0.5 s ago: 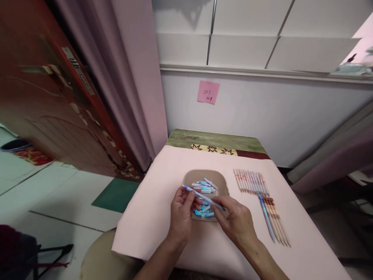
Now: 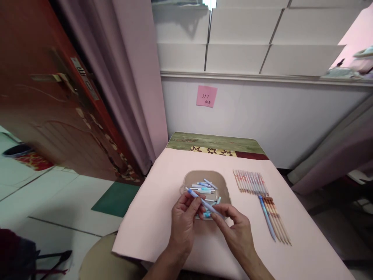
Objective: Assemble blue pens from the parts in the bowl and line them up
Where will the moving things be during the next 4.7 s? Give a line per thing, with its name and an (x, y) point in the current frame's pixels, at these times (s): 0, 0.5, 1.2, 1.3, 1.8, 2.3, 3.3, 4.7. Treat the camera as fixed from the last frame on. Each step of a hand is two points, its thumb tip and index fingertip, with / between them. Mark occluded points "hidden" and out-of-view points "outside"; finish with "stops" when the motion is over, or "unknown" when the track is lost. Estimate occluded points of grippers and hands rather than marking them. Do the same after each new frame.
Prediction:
periwinkle blue pen upper barrel: (194, 194) (192, 206) (187, 217) (185, 216) (188, 214) (185, 220) (209, 204) (203, 206)
periwinkle blue pen lower barrel: (211, 208) (209, 218) (205, 232) (201, 230) (200, 229) (199, 237) (215, 220) (212, 226)
left hand: (201, 199)/(200, 196) (200, 210)/(199, 205) (193, 217)/(192, 211) (192, 217)/(191, 212) (194, 216)/(193, 211) (194, 225)/(194, 223) (195, 198)/(196, 196) (198, 194)/(198, 193)
right hand: (213, 214)/(213, 211) (215, 223)/(212, 220) (213, 229)/(208, 241) (209, 231)/(206, 237) (205, 233)/(204, 241) (198, 242)/(199, 245) (215, 230)/(212, 230) (215, 234)/(214, 240)

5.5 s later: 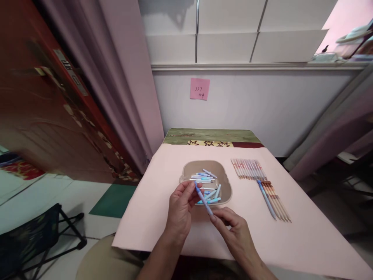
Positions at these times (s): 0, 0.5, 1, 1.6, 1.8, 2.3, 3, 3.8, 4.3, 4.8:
translucent brown plastic bowl: (207, 183) (207, 183) (207, 183) (207, 183) (207, 183) (207, 181) (203, 196) stops
periwinkle blue pen upper barrel: (199, 192) (205, 192) (255, 182) (258, 185) (258, 186) (259, 189) stops
periwinkle blue pen lower barrel: (208, 208) (213, 208) (261, 197) (262, 197) (264, 198) (267, 208) stops
left hand: (195, 183)/(196, 184) (201, 186)/(201, 185) (185, 206)/(184, 207) (188, 210)/(186, 210) (184, 205)/(180, 202) (195, 205)/(194, 196) (187, 222)/(184, 210) (183, 182)/(187, 179) (180, 182)/(182, 179) (180, 182)/(182, 179)
right hand: (211, 218)/(209, 218) (217, 218)/(215, 215) (261, 201)/(262, 200) (265, 201)/(267, 205) (266, 201)/(268, 204) (236, 191)/(235, 190) (234, 195)/(235, 199) (207, 189)/(205, 192) (207, 184)/(206, 186) (203, 198)/(203, 195)

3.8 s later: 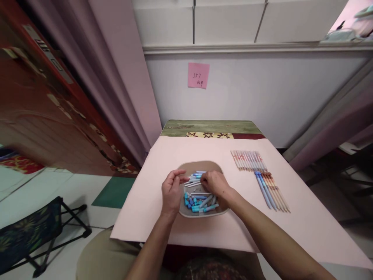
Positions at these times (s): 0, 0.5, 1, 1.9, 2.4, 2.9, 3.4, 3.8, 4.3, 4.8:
light blue pen lower barrel: hidden hidden hidden (180, 175) (182, 174) (159, 186) (161, 191) (164, 191) (173, 190) (166, 191)
left hand: (180, 176)/(184, 172) (177, 175)/(180, 172) (177, 175)/(180, 172) (186, 176)/(187, 175) (189, 177)/(187, 175) (168, 183)/(168, 182) (170, 190)/(170, 188) (173, 189)/(172, 187) (182, 192)/(180, 188) (177, 190)/(174, 187)
right hand: (206, 181)/(204, 184) (206, 177)/(205, 179) (202, 190)/(202, 187) (202, 175)/(198, 172) (206, 173)/(203, 174) (213, 185)/(212, 186) (210, 193)/(207, 196) (207, 186)/(206, 188) (209, 188)/(208, 190) (213, 180)/(212, 181)

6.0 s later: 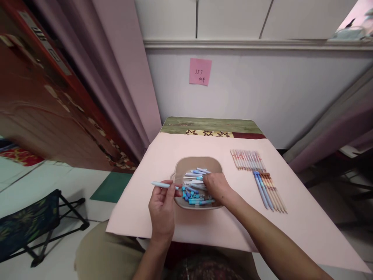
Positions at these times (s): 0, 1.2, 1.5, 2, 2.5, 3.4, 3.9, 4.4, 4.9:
light blue pen lower barrel: (164, 185) (173, 183) (171, 186) (174, 187) (177, 187) (174, 185) (166, 187) (183, 195) (155, 190)
white pen refill: hidden (202, 182) (199, 187) (199, 190) (207, 191) (211, 185) (192, 198) (199, 202) (167, 189)
left hand: (174, 185)/(172, 183) (177, 183)/(178, 183) (175, 187)/(176, 183) (178, 187)/(180, 185) (178, 189)/(180, 186) (178, 188)/(177, 183) (173, 189)/(174, 186) (191, 198)/(192, 196) (160, 190)/(164, 187)
right hand: (211, 191)/(208, 187) (213, 188)/(212, 188) (215, 191)/(214, 190) (217, 193)/(215, 190) (216, 191)/(213, 188) (208, 197)/(210, 197) (204, 206)/(201, 205) (200, 205)/(209, 208) (218, 184)/(216, 182)

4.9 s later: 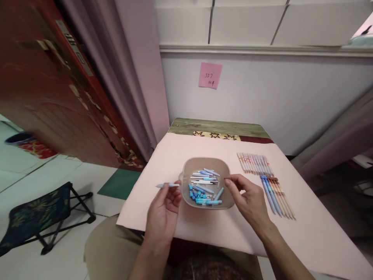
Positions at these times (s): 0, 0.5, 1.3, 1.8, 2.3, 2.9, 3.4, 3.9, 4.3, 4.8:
light blue pen lower barrel: (167, 185) (163, 186) (171, 184) (179, 188) (170, 189) (181, 191) (176, 190) (171, 189) (174, 190) (183, 192)
white pen refill: (177, 185) (175, 186) (185, 188) (194, 192) (187, 192) (196, 197) (192, 195) (188, 193) (191, 195) (198, 199)
light blue pen upper barrel: hidden hidden hidden hidden (206, 172) (200, 187) (196, 186) hidden hidden hidden
left hand: (170, 186)/(175, 184) (167, 186)/(172, 182) (177, 186)/(178, 181) (190, 191)/(188, 186) (181, 187)/(181, 186) (194, 188)/(194, 187) (189, 187)/(188, 187) (183, 186)/(182, 185) (187, 186)/(187, 187) (194, 189)/(194, 190)
right hand: (228, 184)/(225, 182) (213, 185)/(210, 186) (209, 198)/(206, 199) (202, 193)/(203, 196) (206, 174)/(205, 175) (199, 192)/(198, 188) (204, 185)/(203, 180) (206, 188)/(206, 193) (206, 186)/(204, 186) (209, 190)/(208, 188)

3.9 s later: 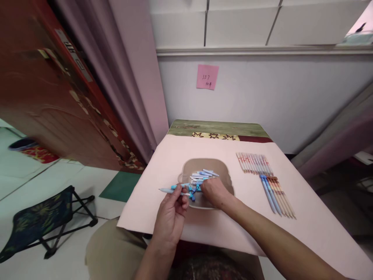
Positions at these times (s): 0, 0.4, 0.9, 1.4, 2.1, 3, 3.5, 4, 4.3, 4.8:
light blue pen lower barrel: (170, 191) (172, 192) (181, 194) (180, 194) (171, 191) (171, 191) (168, 193) (170, 192) stops
white pen refill: (186, 194) (189, 196) (196, 200) (194, 201) (185, 195) stops
left hand: (181, 188)/(181, 187) (185, 187)/(185, 189) (192, 190)/(192, 191) (188, 189)/(189, 192) (179, 187)/(179, 188) stops
right hand: (206, 189)/(205, 193) (205, 187)/(203, 186) (206, 191)/(206, 189) (211, 185)/(209, 180) unknown

